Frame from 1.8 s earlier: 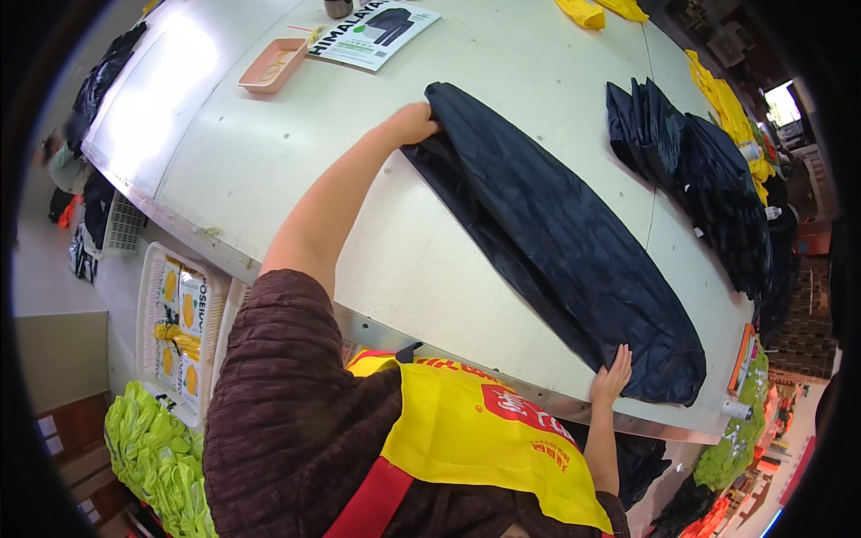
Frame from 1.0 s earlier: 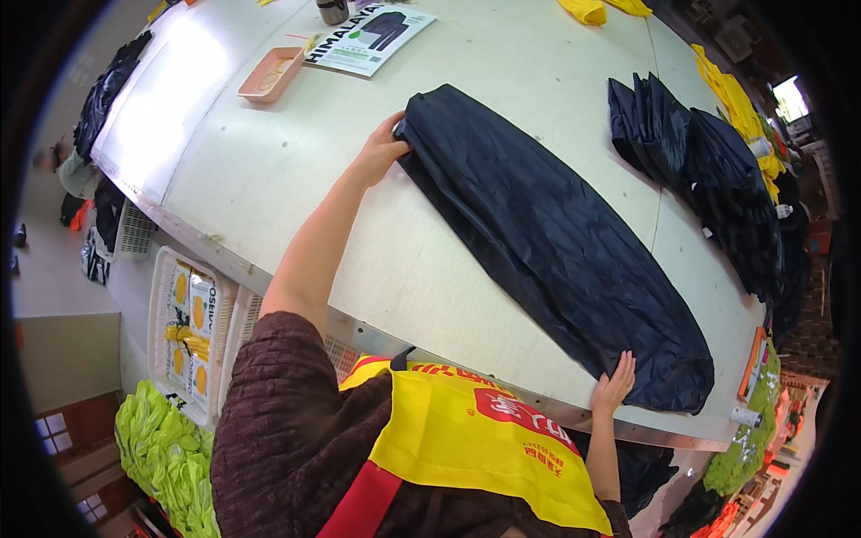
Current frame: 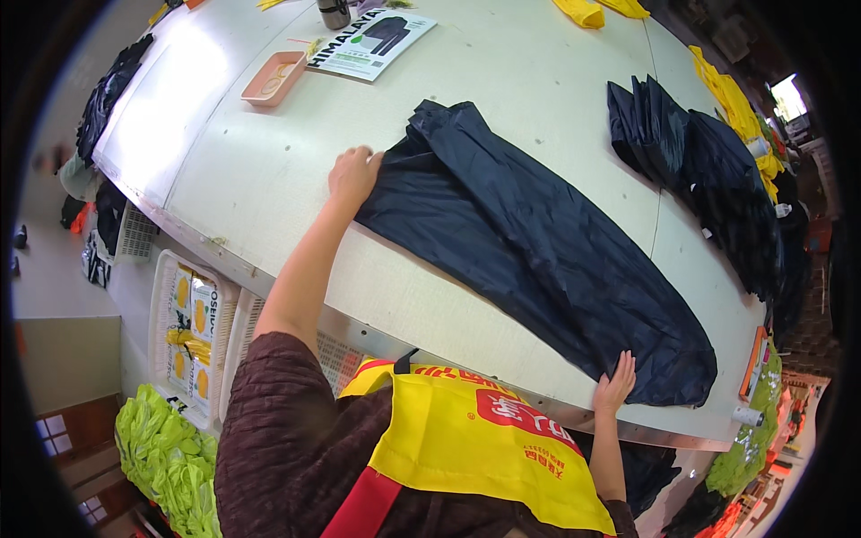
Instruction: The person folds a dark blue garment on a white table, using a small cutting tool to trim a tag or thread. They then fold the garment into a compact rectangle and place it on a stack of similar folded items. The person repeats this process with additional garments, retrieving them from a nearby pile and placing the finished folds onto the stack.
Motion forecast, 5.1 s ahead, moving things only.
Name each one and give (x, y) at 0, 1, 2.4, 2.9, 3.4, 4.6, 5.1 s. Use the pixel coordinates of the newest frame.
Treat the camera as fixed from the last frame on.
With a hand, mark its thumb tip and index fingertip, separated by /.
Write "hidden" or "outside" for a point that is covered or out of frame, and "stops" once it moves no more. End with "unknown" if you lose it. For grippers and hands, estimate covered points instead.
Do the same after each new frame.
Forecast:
dark navy trousers: (558, 262) (557, 261) (555, 293) (550, 293) (558, 311) (508, 280) (544, 263)
left hand: (380, 154)/(370, 155) (456, 75)/(456, 74) (277, 211)/(267, 205) (302, 248)/(318, 223) (289, 189)/(294, 174) (311, 209)/(304, 216) (542, 54)/(508, 37)
right hand: (607, 376)/(625, 353) (606, 377)/(622, 353) (599, 402)/(622, 379) (654, 383)/(658, 367) (676, 370)/(681, 365) (607, 302)/(622, 280) (480, 305)/(504, 260)

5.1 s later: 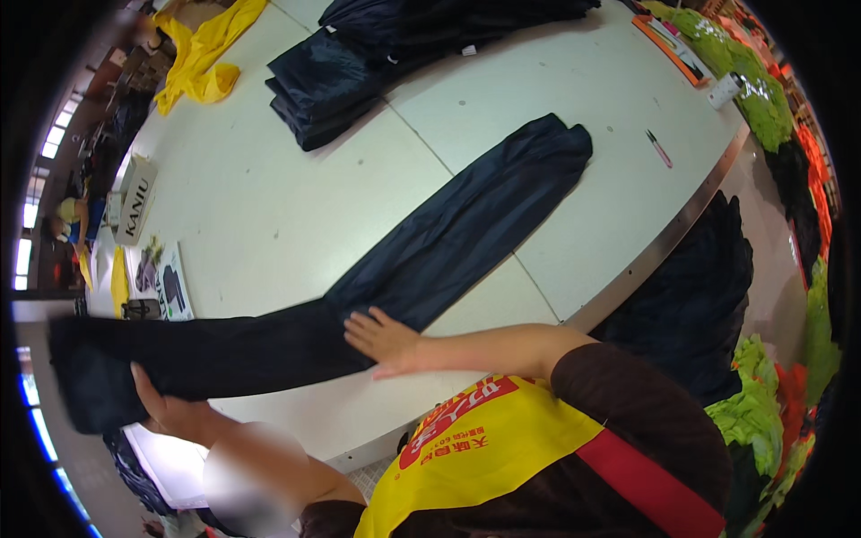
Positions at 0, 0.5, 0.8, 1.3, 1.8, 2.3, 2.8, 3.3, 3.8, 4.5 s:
dark navy trousers: (352, 316) (452, 230) (440, 234) (423, 313) (444, 288) (428, 273) (431, 277) stops
pink thread snips: (659, 148) (659, 148) (659, 148) (659, 148) (659, 148) (659, 148) (659, 148) (649, 149) (549, 175) hidden
left hand: (144, 352)/(143, 344) (518, 221)/(524, 187) (480, 235)/(490, 207) (478, 283)/(464, 247) (487, 196)/(480, 183) (515, 201)/(505, 193) (515, 188)/(509, 191) (513, 180)/(506, 185) (517, 177)/(510, 181) (518, 173)/(512, 177)
right hand: (375, 372)/(351, 330) (392, 402)/(380, 376) (403, 399)/(389, 379) (391, 476)/(396, 464) (519, 269)/(508, 251) (526, 189)/(530, 189) (553, 147)/(551, 147) (646, 153)/(649, 158) (557, 172)/(572, 177) (531, 184)/(552, 183)

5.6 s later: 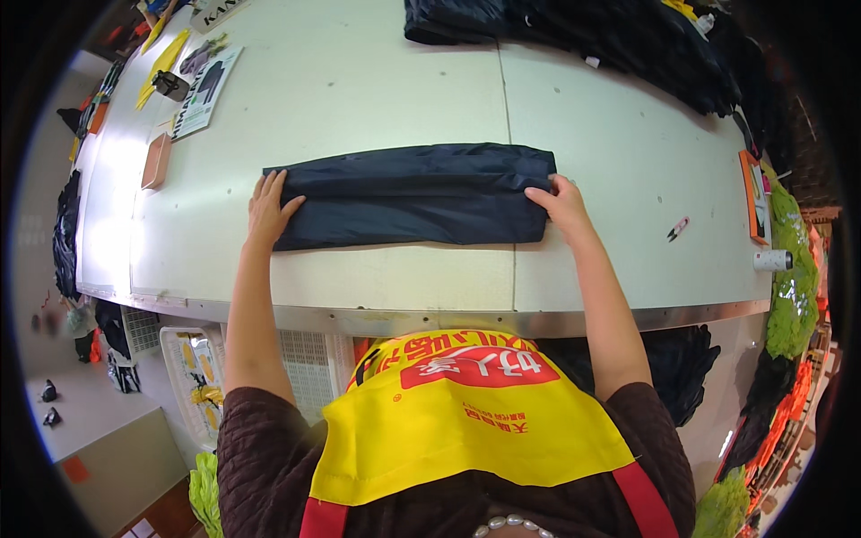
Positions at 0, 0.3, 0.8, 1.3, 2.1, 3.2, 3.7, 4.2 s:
dark navy trousers: (410, 196) (409, 193) (421, 196) (436, 184) (493, 186) outside stops
left hand: (297, 196)/(282, 173) (299, 183)/(284, 170) (310, 202)/(298, 204) (371, 138)/(382, 148) (475, 193)/(462, 162) outside (516, 306)/(532, 282) (516, 302)/(523, 272)
right hand: (528, 188)/(536, 181) (541, 155)/(557, 159) (451, 176)/(461, 151) (415, 189)/(402, 179) (502, 220)/(528, 211) (547, 268)/(574, 253) (602, 307)/(616, 302) (633, 434)/(627, 437)

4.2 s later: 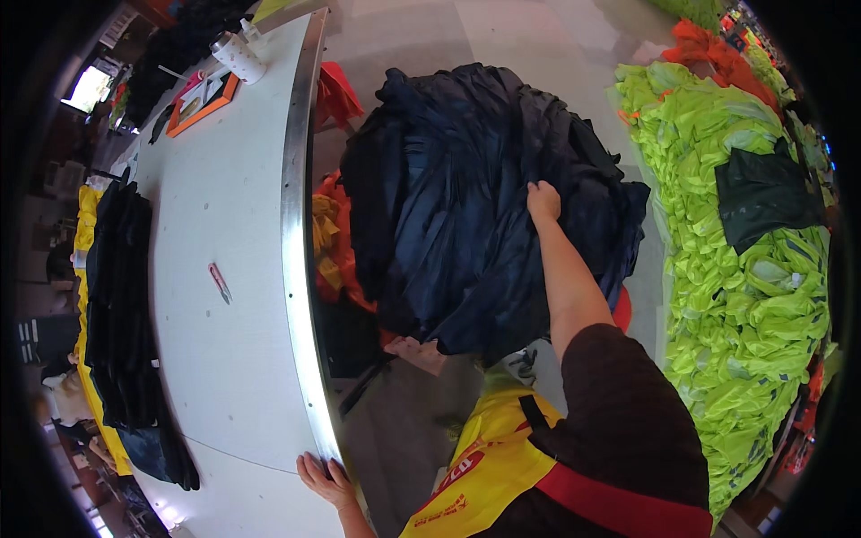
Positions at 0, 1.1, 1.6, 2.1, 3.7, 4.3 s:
dark navy trousers: (504, 215) outside outside outside outside outside
left hand: (329, 462)/(306, 455) outside outside outside outside outside
right hand: (530, 186)/(538, 191) outside/(363, 508) outside outside outside outside

